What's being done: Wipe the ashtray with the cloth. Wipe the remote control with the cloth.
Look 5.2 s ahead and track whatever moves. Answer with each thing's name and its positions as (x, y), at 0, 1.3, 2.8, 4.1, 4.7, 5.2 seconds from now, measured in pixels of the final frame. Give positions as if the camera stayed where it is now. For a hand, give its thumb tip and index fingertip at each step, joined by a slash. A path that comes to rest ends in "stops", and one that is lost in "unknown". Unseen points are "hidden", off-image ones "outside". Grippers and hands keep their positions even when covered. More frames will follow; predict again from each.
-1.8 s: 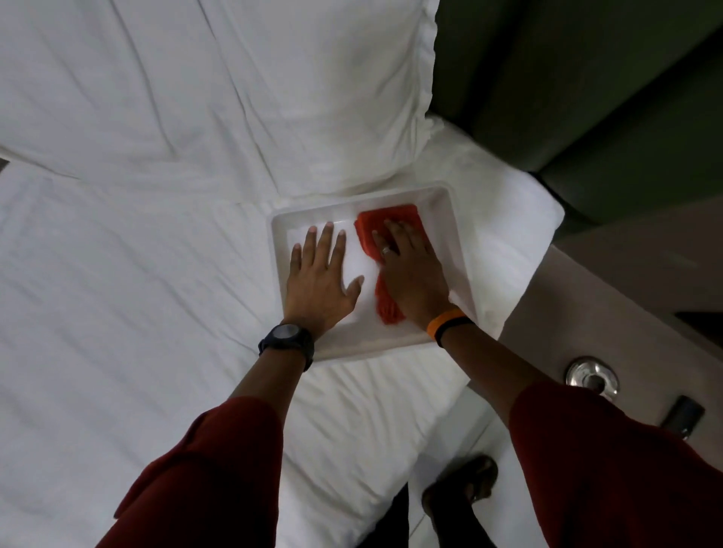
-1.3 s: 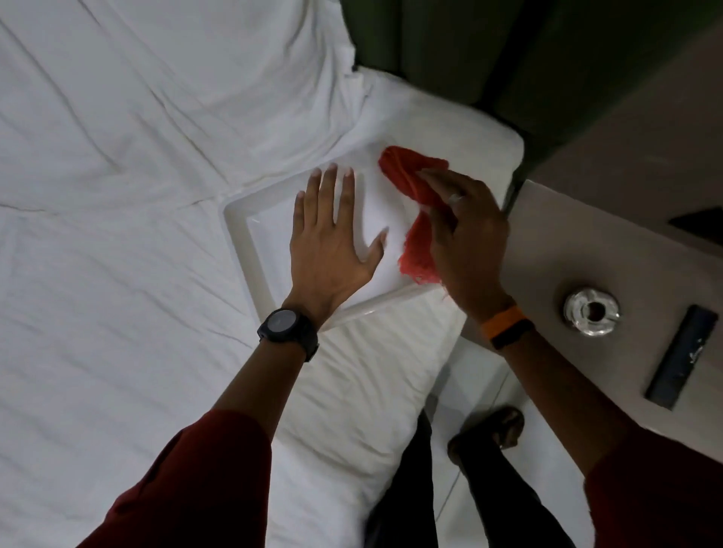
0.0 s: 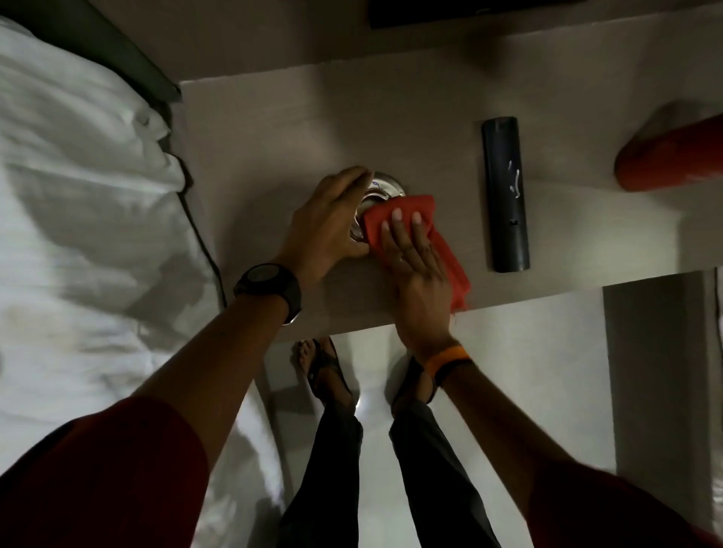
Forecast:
red cloth: (413, 240) (412, 236) (558, 282) (516, 220) (606, 315) (629, 305)
black remote control: (506, 194) (506, 194) (506, 194) (502, 295) (508, 203) (506, 185)
left hand: (371, 244)/(364, 171) (367, 251)/(367, 171) (425, 235)/(399, 163) (483, 235)/(504, 245) (526, 195)/(518, 199) (545, 177)/(486, 162)
right hand: (389, 268)/(390, 223) (397, 271)/(398, 232) (581, 270)/(584, 240) (532, 216)/(523, 186) (641, 288)/(623, 286) (664, 301)/(632, 288)

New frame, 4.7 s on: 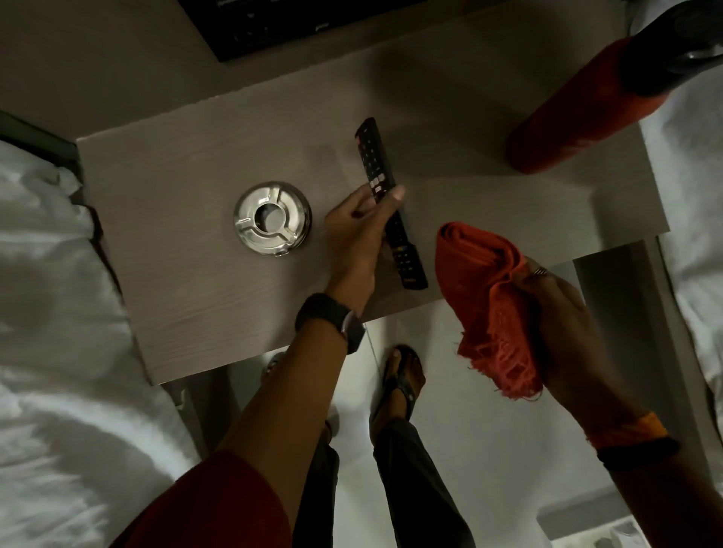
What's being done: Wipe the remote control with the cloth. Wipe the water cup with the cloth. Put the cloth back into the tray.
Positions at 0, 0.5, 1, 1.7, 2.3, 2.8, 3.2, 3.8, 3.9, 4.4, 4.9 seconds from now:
red cloth: (488, 305) (532, 291) (657, 116) (590, 65) (557, 171) (549, 155) (575, 117) (571, 161) (558, 177) (605, 231) (498, 271)
black remote control: (390, 203) (396, 186) (401, 206) stops
red water bottle with black lid: (599, 96) (599, 96) (610, 57) (530, 63) (531, 117) (506, 110) (522, 96) (560, 126) (558, 131) (642, 100) (634, 99)
left hand: (397, 192)/(394, 198) (421, 173)/(366, 167) (685, 44)/outside outside (656, 58)/(618, 46) (603, 47)/outside (566, 60)/(611, 23) (568, 124)/(627, 111) (583, 118)/(650, 99) (637, 117)/outside (475, 242)/(459, 202)
right hand: (514, 272)/(493, 271) (557, 283)/(532, 273) (683, 106)/(674, 84) (593, 73)/(605, 48) (569, 168)/(574, 156) (589, 147)/(581, 126) (599, 108)/(605, 71) (607, 147)/(615, 117) (595, 160)/(598, 138) (648, 236)/(651, 218) (537, 267)/(528, 249)

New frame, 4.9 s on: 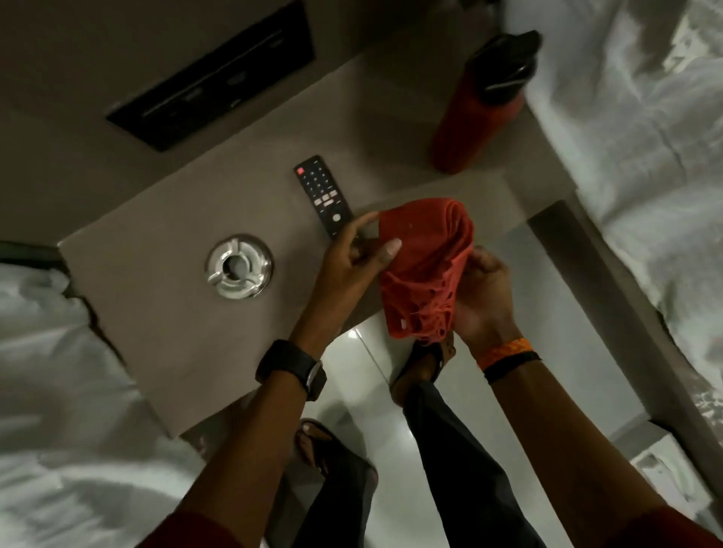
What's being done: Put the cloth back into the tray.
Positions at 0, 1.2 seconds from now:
red cloth: (425, 266) outside
left hand: (396, 247)/(378, 217) outside
right hand: (458, 252)/(440, 242) outside

